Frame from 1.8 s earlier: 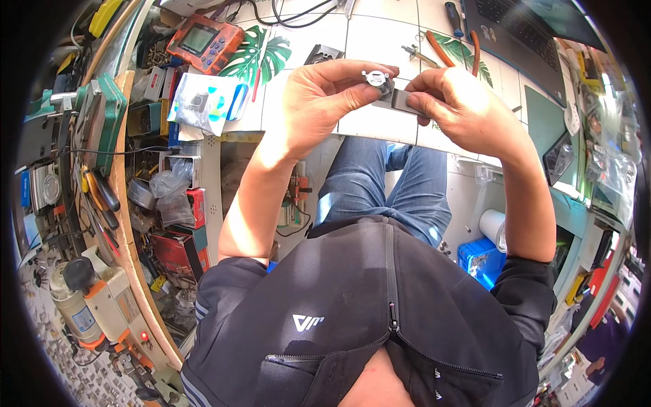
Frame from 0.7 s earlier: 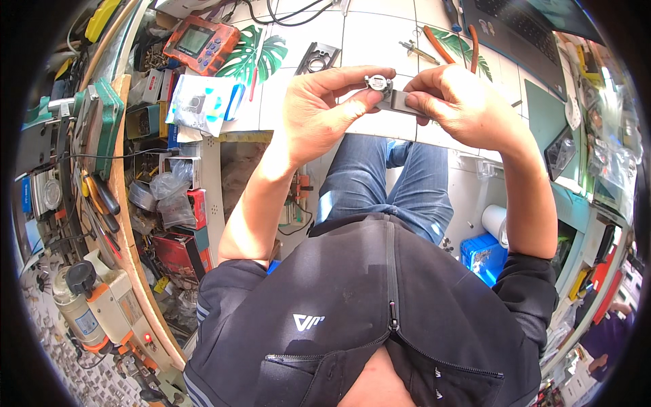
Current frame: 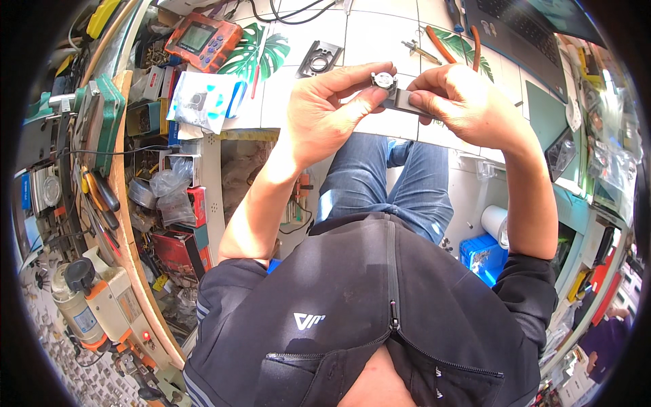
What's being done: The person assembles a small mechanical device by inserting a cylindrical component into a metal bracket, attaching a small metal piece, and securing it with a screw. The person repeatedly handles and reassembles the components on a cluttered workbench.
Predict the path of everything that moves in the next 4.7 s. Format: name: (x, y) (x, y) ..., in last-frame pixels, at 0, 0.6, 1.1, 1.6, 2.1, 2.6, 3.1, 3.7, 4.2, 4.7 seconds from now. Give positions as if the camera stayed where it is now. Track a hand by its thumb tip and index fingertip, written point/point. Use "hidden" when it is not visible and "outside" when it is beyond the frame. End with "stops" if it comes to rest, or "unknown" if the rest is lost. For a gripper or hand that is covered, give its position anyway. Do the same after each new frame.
gray metal lever door handle: (404, 100) (403, 102) (401, 102) (401, 107) (412, 116) (418, 119) (405, 114) (404, 128) stops
silver cylindrical lock insert: (382, 79) (381, 82) (379, 78) (378, 88) (399, 80) (420, 71) (445, 100) (451, 125) (449, 127) (442, 128)
left hand: (375, 92)/(386, 62) (374, 90)/(386, 68) (372, 84)/(383, 63) (369, 95)/(381, 71) (386, 106)/(391, 52) (404, 113)/(412, 79) (426, 141)/(427, 96) (428, 152)/(425, 108) (427, 155)/(432, 112) (424, 156)/(428, 113)
right hand: (413, 97)/(416, 95) (412, 99)/(415, 98) (412, 98)/(416, 97) (416, 107)/(415, 102) (419, 113)/(413, 110) (441, 101)/(445, 48) (448, 116)/(437, 80) (444, 140)/(442, 104) (447, 144)/(441, 110) (445, 146)/(440, 105)

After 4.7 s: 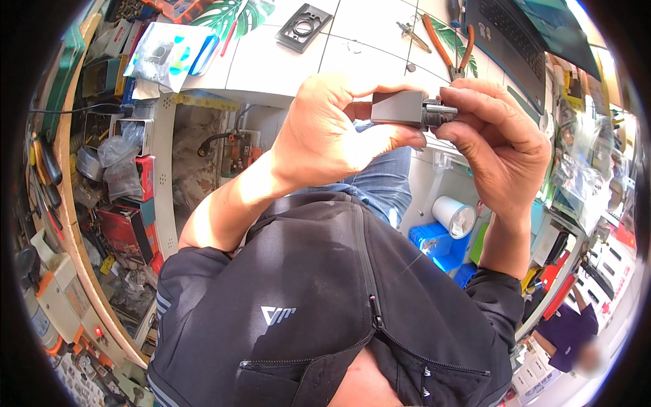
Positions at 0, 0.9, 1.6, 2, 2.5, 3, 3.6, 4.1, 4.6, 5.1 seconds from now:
gray metal lever door handle: (398, 108) (393, 131) (389, 122) (405, 139) (414, 123) (428, 109) (415, 130) (453, 152) (465, 124) (603, 120)
silver cylindrical lock insert: (442, 113) (415, 146) (412, 134) (410, 128) (426, 111) (450, 100) (424, 123) (428, 114) (465, 61) hidden
left hand: (415, 138)/(428, 95) (388, 164)/(426, 120) (392, 166)/(423, 113) (396, 163)/(422, 110) (410, 140)/(424, 94) (429, 129)/(439, 82) (407, 149)/(435, 101) (414, 142)/(442, 91) (450, 83)/(463, 50) unknown
right hand: (442, 132)/(446, 89) (420, 167)/(444, 113) (415, 162)/(441, 109) (417, 165)/(434, 138) (424, 150)/(456, 124) (430, 143)/(466, 114) (417, 152)/(448, 133) (429, 163)/(480, 121) (457, 131)/(484, 82) (571, 150)/(614, 102)

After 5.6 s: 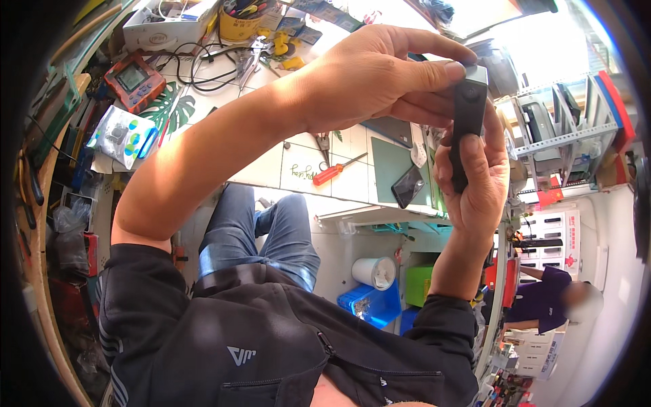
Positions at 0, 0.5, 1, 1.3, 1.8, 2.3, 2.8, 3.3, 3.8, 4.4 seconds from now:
gray metal lever door handle: (468, 117) (406, 143) (361, 168) (357, 176) (349, 179) (276, 209) (244, 187) (249, 147) (253, 134) (258, 134)
silver cylindrical lock insert: hidden hidden (358, 145) (335, 173) (328, 175) (251, 207) (206, 194) (214, 155) (230, 161) (227, 156)
small round metal button: (286, 144) (286, 144) (286, 144) (286, 144) (286, 144) (286, 144) (286, 144) (292, 144) (299, 156) (282, 175)
left hand: (458, 71)/(467, 66) (404, 101)/(424, 93) (344, 154)/(368, 131) (322, 186)/(345, 160) (319, 189)/(341, 160) (258, 220)/(269, 193) (222, 205)/(223, 182) (230, 166)/(230, 145) (231, 167)/(238, 150) (217, 147)/(238, 144)
right hand: (470, 137)/(471, 95) (394, 161)/(430, 124) (355, 174)/(364, 156) (347, 191)/(343, 174) (339, 195)/(332, 180) (286, 224)/(266, 209) (293, 163)/(297, 143) (289, 149)/(292, 142) (300, 164)/(302, 151) (284, 179)/(279, 169)

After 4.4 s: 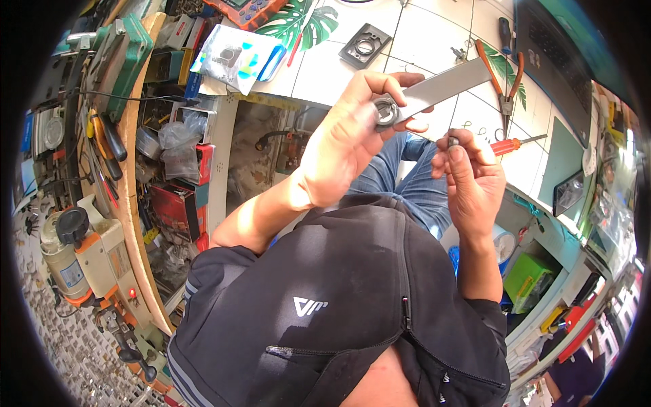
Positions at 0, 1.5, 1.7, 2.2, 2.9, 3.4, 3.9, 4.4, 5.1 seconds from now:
gray metal lever door handle: (435, 90) (496, 88) (496, 91) (502, 70) (502, 63) (504, 29) (512, 44) (493, 46) (496, 54)
silver cylindrical lock insert: (384, 111) hidden (454, 102) (448, 53) hidden hidden hidden hidden hidden
small round metal button: (453, 141) (492, 100) (499, 94) (512, 64) (517, 55) (518, 118) (490, 75) (473, 78) (480, 91)
left hand: (368, 97)/(403, 94) (438, 88)/(455, 73) (452, 114)/(467, 81) (430, 66)/(459, 30) (430, 46)/(457, 12) outside (394, 18)/(490, 27) (384, 36)/(459, 15) (404, 53)/(465, 30)
right hand: (454, 149)/(450, 130) (509, 110)/(486, 79) (517, 107)/(486, 70) (538, 79)/(496, 44) (545, 78)/(504, 39) (508, 127)/(548, 115) (490, 105)/(528, 94) (481, 115)/(502, 86) (483, 117)/(511, 109)

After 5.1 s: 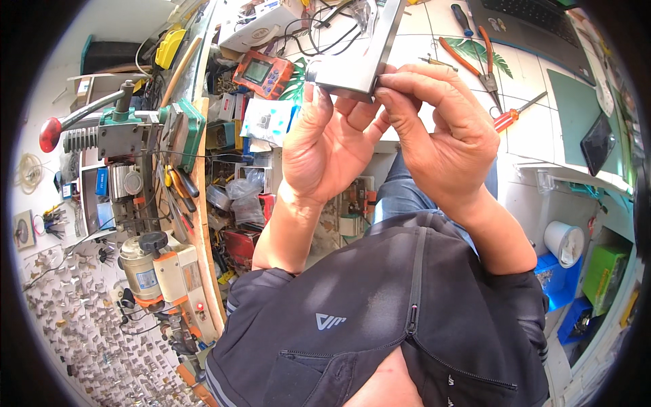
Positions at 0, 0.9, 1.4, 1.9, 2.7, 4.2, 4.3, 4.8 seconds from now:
gray metal lever door handle: (372, 51) (375, 66) (359, 73) (366, 71) (364, 79) (376, 86) stops
silver cylindrical lock insert: hidden (399, 108) (394, 114) (377, 108) (352, 101) (398, 129) stops
black and blue screwdriver: (467, 31) (467, 31) (467, 31) (467, 31) (467, 31) (423, 127) (425, 132) (429, 142)
left hand: (309, 91)/(346, 52) (410, 129)/(390, 96) (398, 131)/(356, 79) (385, 123)/(370, 94) (357, 114)/(352, 88) (398, 148)/(390, 112) stops
right hand: (384, 97)/(389, 79) (414, 113)/(400, 91) (407, 119)/(392, 101) (393, 129)/(393, 105) (497, 70)/(500, 62) (422, 140)/(413, 118) (420, 141)/(413, 120) (414, 144)/(412, 127)

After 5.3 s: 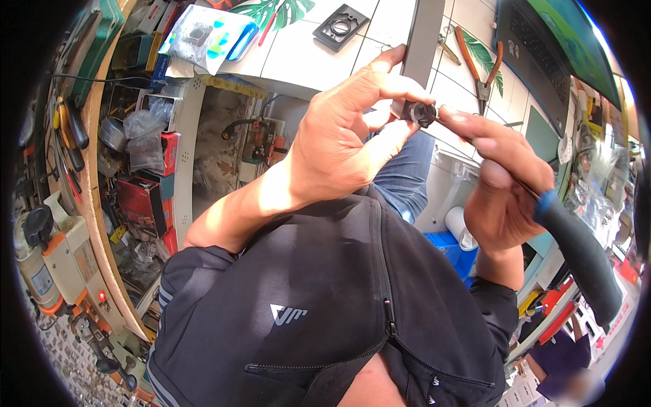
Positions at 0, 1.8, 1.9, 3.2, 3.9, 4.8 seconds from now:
gray metal lever door handle: (421, 53) (481, 41) (480, 40) (469, 37) (461, 34) (431, 57)
silver cylindrical lock insert: (423, 114) hidden hidden (446, 75) (457, 88) hidden
black and blue screwdriver: (549, 211) (464, 53) stops
left hand: (405, 127)/(425, 91) (426, 39)/(447, 16) (429, 41)/(443, 17) (456, 105)/(458, 59) (453, 94)/(460, 64) (387, 87)/(387, 51)
right hand: (495, 169)/(491, 139) (446, 79)/(492, 65) (446, 79)/(491, 65) (477, 83)/(453, 62) (467, 84)/(436, 59) (433, 110)/(433, 72)

